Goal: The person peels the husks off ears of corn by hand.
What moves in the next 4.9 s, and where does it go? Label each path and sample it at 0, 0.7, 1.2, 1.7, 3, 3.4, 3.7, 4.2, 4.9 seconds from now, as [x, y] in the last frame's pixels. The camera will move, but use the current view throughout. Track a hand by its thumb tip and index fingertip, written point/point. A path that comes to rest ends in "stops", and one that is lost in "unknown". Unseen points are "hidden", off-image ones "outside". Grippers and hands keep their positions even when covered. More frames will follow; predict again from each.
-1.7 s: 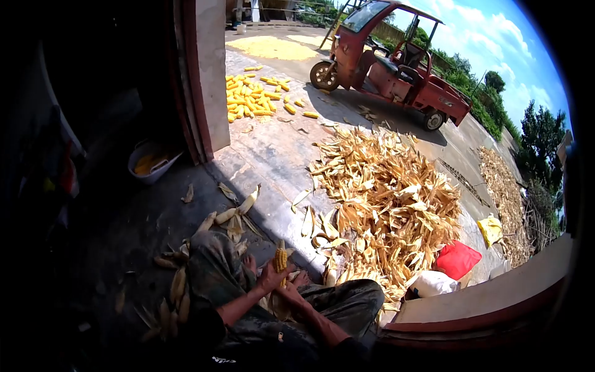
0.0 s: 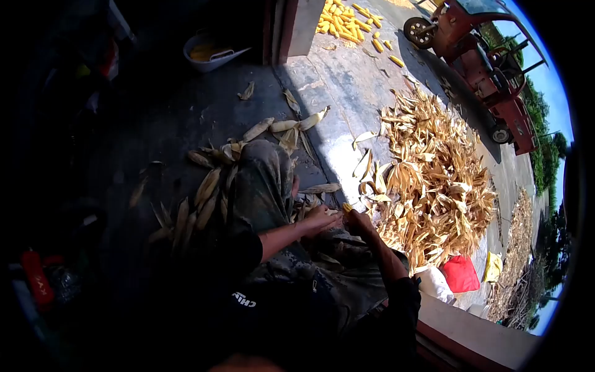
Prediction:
ear of corn: hidden [318, 213] [314, 213] [340, 200] [347, 219] [333, 196] [336, 200] [346, 231] [339, 203]
left hand: [342, 216]/[332, 219] [335, 240]/[332, 233] [335, 241]/[333, 234] [342, 219]/[336, 220] [347, 233]/[335, 214] [337, 197]/[337, 204] [338, 192]/[339, 206] [346, 229]/[342, 227] [348, 219]/[344, 211]
right hand: [348, 215]/[350, 212] [322, 218]/[326, 208] [324, 211]/[323, 207] [349, 214]/[343, 218] [359, 218]/[355, 221] [364, 221]/[359, 222] [345, 220]/[336, 223] [372, 218]/[359, 223] [348, 221]/[344, 225]

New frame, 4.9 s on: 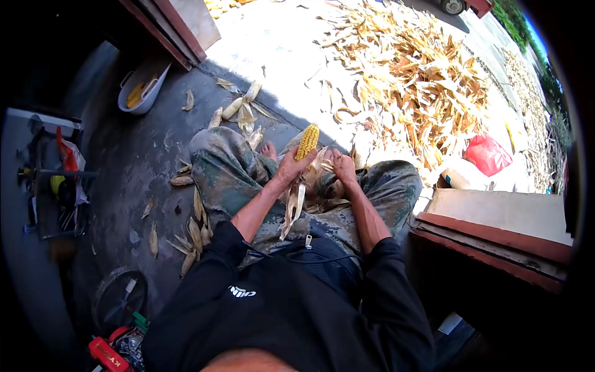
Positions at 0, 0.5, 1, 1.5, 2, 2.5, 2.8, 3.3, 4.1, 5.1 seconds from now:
ear of corn: [307, 144] [289, 133] [306, 140] [305, 143] [301, 146] [293, 142] [296, 142] [306, 158] outside hidden
dry corn husk: hidden [296, 183] [307, 192] [305, 198] [303, 201] [318, 203] [407, 66] hidden hidden hidden
left hand: [316, 154]/[312, 149] [302, 149]/[299, 138] [313, 156]/[310, 142] [315, 154]/[307, 139] [313, 160]/[298, 146] [300, 141]/[298, 143] [285, 135]/[302, 141] [299, 151]/[302, 151] [308, 156]/[308, 157] [336, 220]/[340, 214]
right hand: [330, 156]/[331, 162] [335, 148]/[340, 142] [308, 168]/[301, 160] [302, 175]/[299, 173] [298, 176]/[294, 174] [299, 191]/[301, 182] [407, 58]/[431, 42] [301, 161]/[299, 160] outside [367, 214]/[373, 212]

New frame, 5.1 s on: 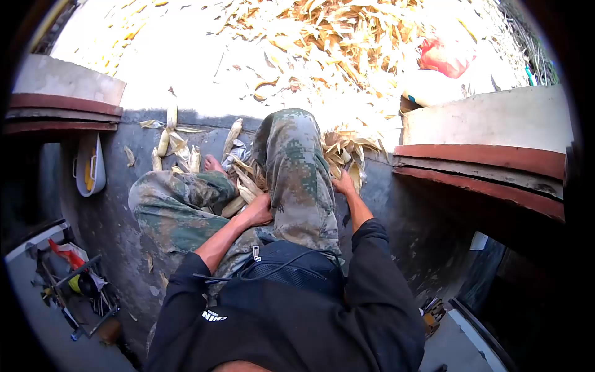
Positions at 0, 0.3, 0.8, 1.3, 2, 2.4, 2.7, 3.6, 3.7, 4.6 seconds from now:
ear of corn: hidden hidden hidden hidden [307, 104] [230, 96] [217, 149] [229, 151] [197, 146] [235, 169]
bunch of dry corn husks: [346, 149] [341, 148] [338, 108] [335, 88] hidden hidden hidden hidden hidden hidden
left hand: [282, 212]/[285, 202] [281, 206]/[282, 195] [265, 189]/[263, 186] [265, 184]/[264, 184] [255, 158]/[255, 155] [233, 119]/[228, 110] [223, 153]/[215, 142] [228, 173]/[212, 151] [213, 161]/[197, 144] [230, 158]/[241, 156]
right hand: [331, 179]/[339, 173] [314, 158]/[328, 155] [344, 93]/[345, 95] [342, 75]/[341, 74] [308, 109]/[307, 110] [236, 122]/[238, 108] [221, 158]/[217, 147] [249, 141]/[250, 141] [253, 148]/[255, 147] [239, 131]/[237, 141]

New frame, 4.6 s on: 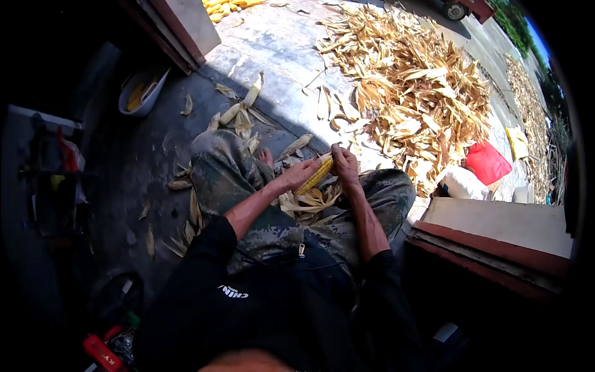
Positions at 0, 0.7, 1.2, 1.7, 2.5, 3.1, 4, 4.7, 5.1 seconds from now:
ear of corn: [314, 174] [299, 144] [303, 153] [302, 162] [304, 153] [305, 156] [289, 145] [299, 157] [326, 132]
dry corn husk: hidden [312, 184] [299, 200] [307, 204] [307, 199] [316, 210] hidden hidden hidden
left hand: [319, 163]/[321, 167] [304, 138]/[303, 138] [318, 159]/[305, 146] [311, 150]/[313, 153] [314, 148]/[309, 143] [318, 164]/[306, 144] [301, 149]/[287, 137] [297, 150]/[298, 162] [309, 165]/[307, 165]
right hand: [336, 146]/[328, 153] [326, 169]/[332, 172] [321, 147]/[318, 141] [319, 156]/[317, 158] [294, 178]/[296, 167] [291, 186]/[291, 184] [316, 158]/[307, 144] [298, 165]/[298, 169] [320, 130]/[322, 131]

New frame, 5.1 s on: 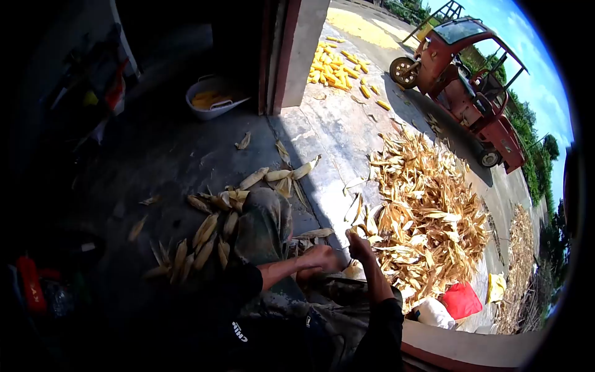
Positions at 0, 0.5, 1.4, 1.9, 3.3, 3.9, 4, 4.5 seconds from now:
ear of corn: hidden hidden hidden [367, 296] [385, 298] [384, 260] [368, 256] [341, 244]
left hand: [334, 259]/[331, 258] [329, 262]/[322, 263] [312, 270]/[309, 268] [302, 268]/[299, 266] [332, 262]/[331, 260] [375, 271]/[387, 252] [361, 268]/[370, 250] [343, 255]/[338, 237]
right hand: [350, 234]/[349, 234] [402, 216]/[403, 213] [363, 300]/[370, 298] [377, 286]/[385, 287] [393, 296]/[390, 296] [411, 261]/[404, 264] [407, 257]/[401, 259] [363, 250]/[358, 247]

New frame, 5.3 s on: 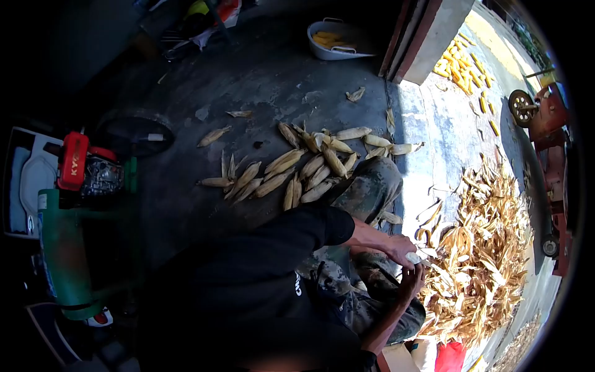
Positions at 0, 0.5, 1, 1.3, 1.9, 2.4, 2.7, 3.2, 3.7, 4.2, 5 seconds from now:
ear of corn: [412, 258] [424, 250] [413, 252] [398, 260] [411, 243] [417, 246] [413, 250] [389, 254] [408, 231] [401, 242] hidden
dry corn husk: hidden hidden hidden hidden [369, 253] [392, 272] [381, 276] [362, 274] [459, 256] hidden hidden
left hand: [411, 269]/[409, 256] [428, 268]/[429, 250] [427, 251]/[419, 255] [411, 264]/[405, 260] [425, 259]/[420, 251] [425, 251]/[423, 247] [416, 262]/[418, 247] [389, 261]/[398, 250] [423, 227]/[415, 226] [409, 224]/[403, 225] [408, 235]/[404, 231]
right hand: [409, 265]/[416, 260] [418, 263]/[413, 259] [428, 263]/[420, 254] [423, 261]/[418, 256] [397, 257]/[397, 257] [416, 260]/[415, 249] [395, 254]/[392, 251] [368, 259]/[366, 251] [445, 263]/[459, 264] [406, 249]/[399, 243] [495, 211]/[502, 205]

